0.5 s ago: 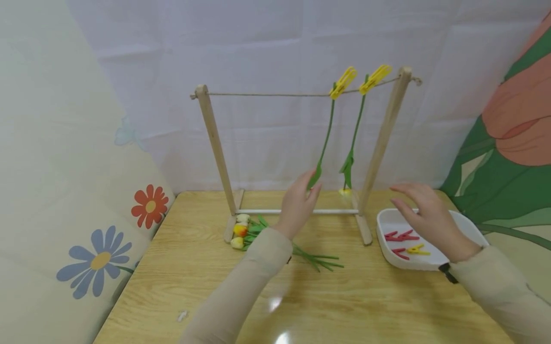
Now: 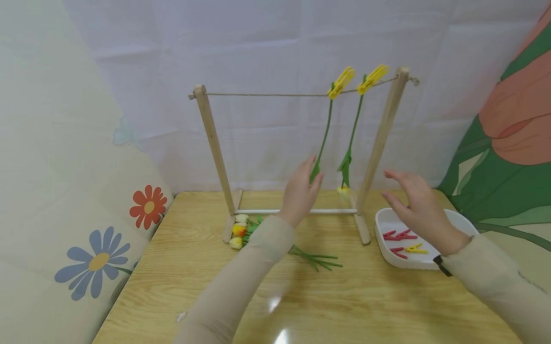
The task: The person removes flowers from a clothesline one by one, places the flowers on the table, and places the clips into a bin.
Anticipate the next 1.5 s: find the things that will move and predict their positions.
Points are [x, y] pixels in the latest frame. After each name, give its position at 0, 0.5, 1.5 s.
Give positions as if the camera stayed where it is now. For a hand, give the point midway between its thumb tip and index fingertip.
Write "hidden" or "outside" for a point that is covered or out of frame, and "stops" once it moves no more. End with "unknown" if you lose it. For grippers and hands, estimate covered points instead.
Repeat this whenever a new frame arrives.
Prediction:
left hand: [322, 164] [325, 152] unknown

